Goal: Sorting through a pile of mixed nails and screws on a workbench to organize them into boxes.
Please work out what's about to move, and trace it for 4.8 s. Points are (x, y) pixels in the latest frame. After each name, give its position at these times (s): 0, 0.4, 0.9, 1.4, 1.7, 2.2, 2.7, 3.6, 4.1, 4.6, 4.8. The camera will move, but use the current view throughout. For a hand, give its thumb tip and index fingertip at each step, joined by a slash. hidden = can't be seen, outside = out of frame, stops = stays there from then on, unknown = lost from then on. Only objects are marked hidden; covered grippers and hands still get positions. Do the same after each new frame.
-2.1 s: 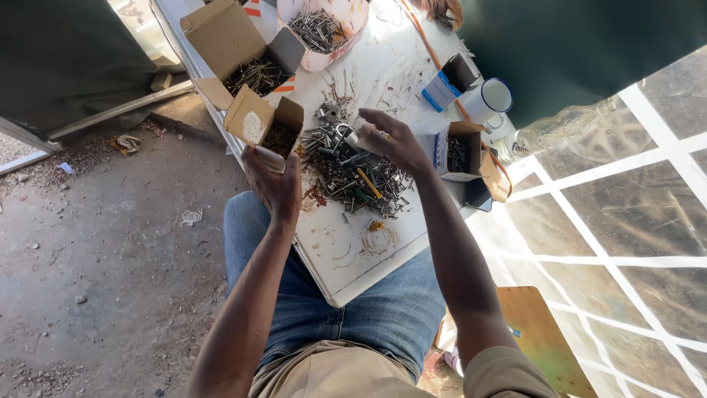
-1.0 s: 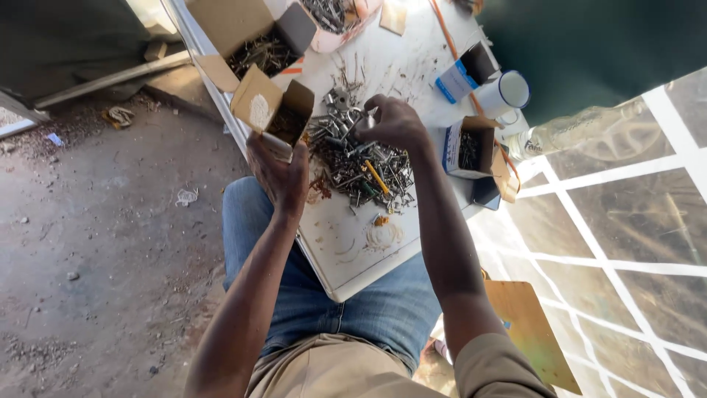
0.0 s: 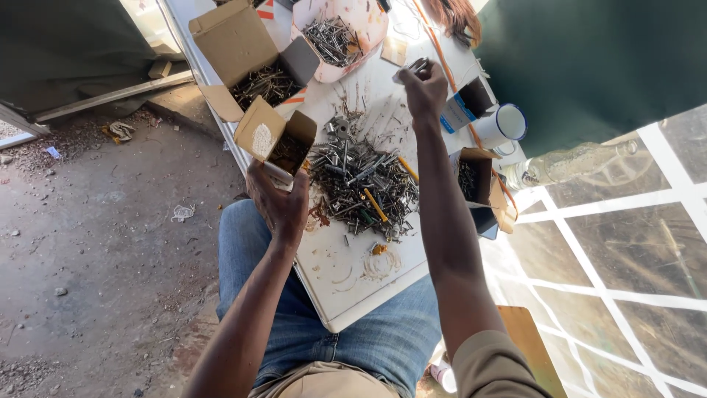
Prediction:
small open cardboard box: (278, 144) (281, 146) (265, 140) (270, 134) (269, 131) (264, 135) (264, 137) (268, 136) (284, 136) (291, 139) (292, 139)
bent metal bracket: (412, 72) (417, 60) stops
yellow plastic wall plug: (408, 168) (408, 168) (408, 168) (408, 168) (408, 168) (408, 168) (408, 168) (408, 168) (408, 168) (405, 198) (428, 209)
pile of mixed nails and screws: (361, 186) (361, 186) (359, 192) (367, 194) (371, 199) (357, 198) (364, 200) (355, 211) stops
left hand: (298, 176)/(270, 165) (296, 177)/(266, 158) (289, 166)/(242, 153) (290, 167)/(245, 150) (294, 165)/(245, 150) (293, 171)/(244, 151) (291, 172)/(241, 152) (295, 176)/(247, 153) (298, 187)/(269, 158) (288, 190)/(269, 158) (287, 191)/(270, 164)
right hand: (400, 74)/(412, 70) (405, 72)/(418, 56) (329, 161)/(325, 145) (314, 188)/(317, 175) (326, 204)/(328, 181) (392, 185)/(402, 165) (403, 128)/(413, 109) (374, 192)/(361, 177) (406, 220)/(413, 211) (407, 207)/(409, 203) (420, 224)/(428, 211)

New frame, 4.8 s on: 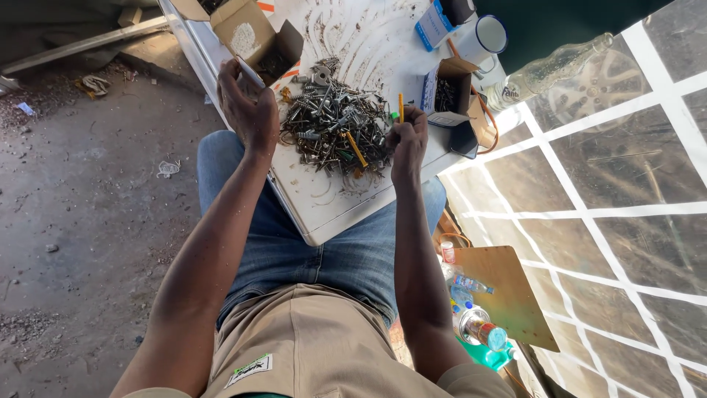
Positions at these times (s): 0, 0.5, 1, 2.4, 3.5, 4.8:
yellow plastic wall plug: (356, 148) (377, 142) (372, 99) (368, 137) (408, 131) (310, 176)
yellow plastic wall plug: (401, 108) (384, 128) (371, 92) (372, 127) (424, 117) (318, 169)
left hand: (258, 96)/(237, 63) (252, 85)/(237, 60) (252, 86)/(237, 61) (326, 134)/(316, 118) outside (302, 155)/(330, 147)
right hand: (395, 128)/(403, 115) (378, 141)/(377, 142) (355, 98)/(353, 108) (351, 133)/(344, 132) (408, 113)/(399, 125) (323, 182)/(324, 152)

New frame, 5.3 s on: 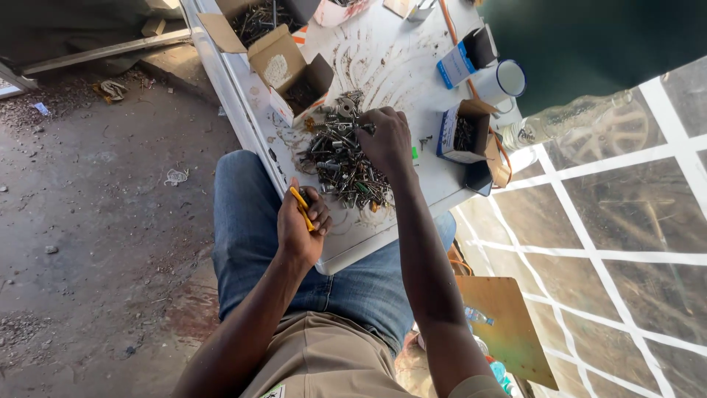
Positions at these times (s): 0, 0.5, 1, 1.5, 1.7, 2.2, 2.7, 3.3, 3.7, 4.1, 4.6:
yellow plastic wall plug: (305, 217) (310, 213) (313, 212) (315, 213) (313, 215) (361, 110) (381, 68) (373, 46) stops
yellow plastic wall plug: (298, 199) (308, 205) (310, 205) (313, 204) (311, 205) (369, 106) (373, 43) (390, 63) stops
grey wall anchor: hidden hidden hidden (381, 83) (379, 64) (385, 67) stops
grey wall anchor: hidden hidden hidden hidden hidden hidden (490, 47) (573, 120) (573, 120) (507, 117) hidden
left hand: (291, 181)/(314, 195) (295, 180)/(323, 194) (298, 182)/(325, 195) (304, 182)/(328, 195) (298, 182)/(327, 194) (385, 116)/(383, 109) (376, 57)/(376, 20) (369, 61)/(379, 56) (364, 57)/(376, 45) (417, 123)/(410, 118) (385, 57)/(383, 47)
right hand: (356, 131)/(360, 121) (378, 70)/(384, 70) (337, 75)/(324, 67) (382, 90)/(389, 88) (384, 65)/(390, 62) (433, 148)/(432, 146) (434, 150)/(431, 155) (434, 154)/(431, 163) stops

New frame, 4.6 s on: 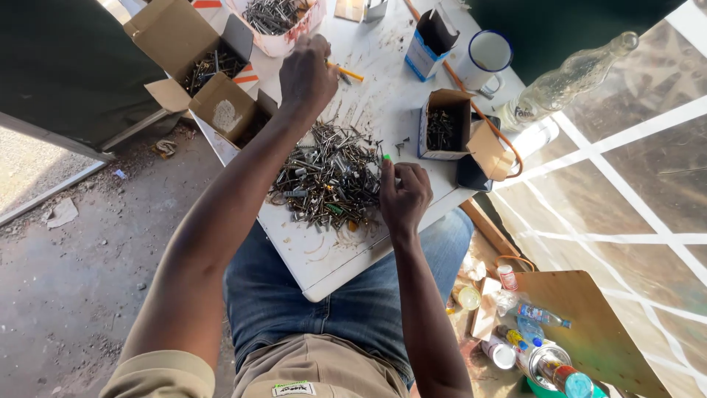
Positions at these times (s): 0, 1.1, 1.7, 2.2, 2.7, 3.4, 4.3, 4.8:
left hand: (335, 68)/(328, 59) (301, 150)/(307, 149) (314, 161)/(314, 151) (311, 69)/(313, 58) (303, 116)/(309, 113) (298, 136)/(305, 134) (305, 59)/(313, 40) (287, 161)/(283, 164)

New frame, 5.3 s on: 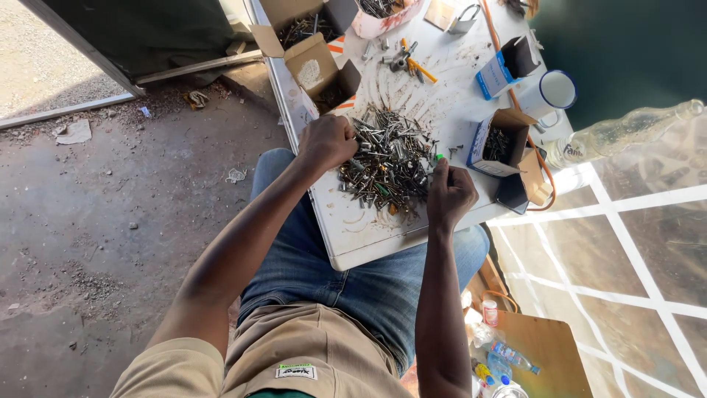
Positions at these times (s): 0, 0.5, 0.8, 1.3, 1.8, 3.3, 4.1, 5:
left hand: (350, 137)/(349, 140) (330, 141)/(333, 138) (325, 142)/(328, 138) (321, 139)/(325, 133) (325, 149)/(326, 145) (323, 140)/(326, 137) (323, 142)/(325, 139) (321, 138)/(316, 131)
right hand: (447, 159)/(438, 173) (395, 160)/(394, 168) (337, 160)/(351, 154) (363, 115)/(375, 116) (355, 133)/(368, 122) (369, 109)/(385, 107) (365, 99)/(370, 104) (385, 100)/(374, 109)

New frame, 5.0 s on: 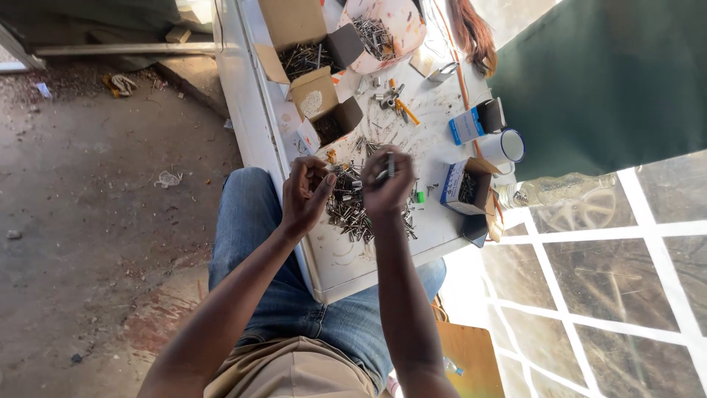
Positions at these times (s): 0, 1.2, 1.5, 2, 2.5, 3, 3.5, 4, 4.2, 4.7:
left hand: (330, 175)/(323, 167) (330, 179)/(324, 176) (325, 190)/(322, 191) (280, 168)/(276, 174) (333, 182)/(328, 182) stops
right hand: (393, 145)/(381, 152) (289, 124)/(302, 137) outside outside/(34, 222) (283, 271)/(310, 286) (383, 235)/(387, 247) (369, 186)/(370, 182) (378, 179)/(376, 171) (386, 173)/(390, 168) (398, 153)/(389, 162)

